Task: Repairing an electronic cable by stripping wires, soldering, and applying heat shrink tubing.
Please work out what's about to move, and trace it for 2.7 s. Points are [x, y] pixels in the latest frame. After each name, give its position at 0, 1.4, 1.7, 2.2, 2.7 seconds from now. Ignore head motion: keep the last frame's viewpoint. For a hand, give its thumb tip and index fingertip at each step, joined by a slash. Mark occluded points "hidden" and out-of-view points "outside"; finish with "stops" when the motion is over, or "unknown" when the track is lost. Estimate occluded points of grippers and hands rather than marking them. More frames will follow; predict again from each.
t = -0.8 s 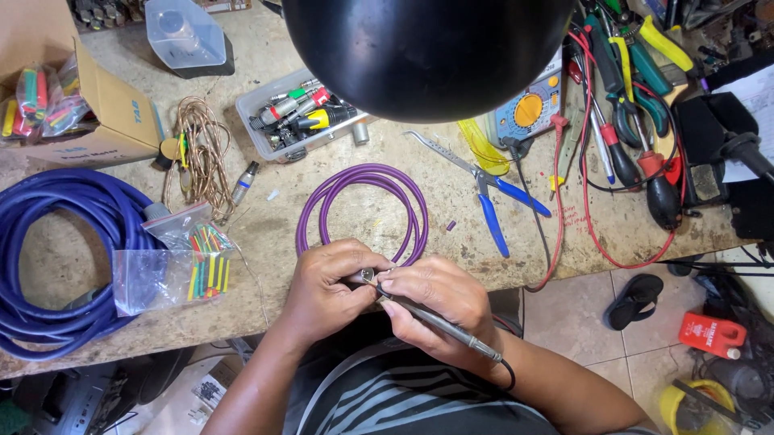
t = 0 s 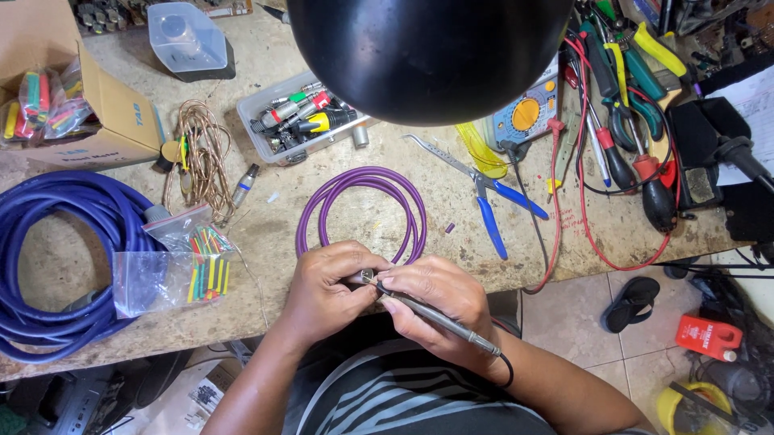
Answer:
grey soldering iron: [438, 319] [454, 299] [430, 292] [577, 203] [606, 116]
left hand: [382, 276]/[389, 270] [382, 242]/[377, 236] [377, 215]/[369, 190] [351, 269]/[340, 239] [343, 287]/[336, 266]
right hand: [387, 302]/[383, 285] [420, 269]/[412, 243] [394, 275]/[393, 246] [565, 173]/[557, 159] [636, 98]/[614, 52]

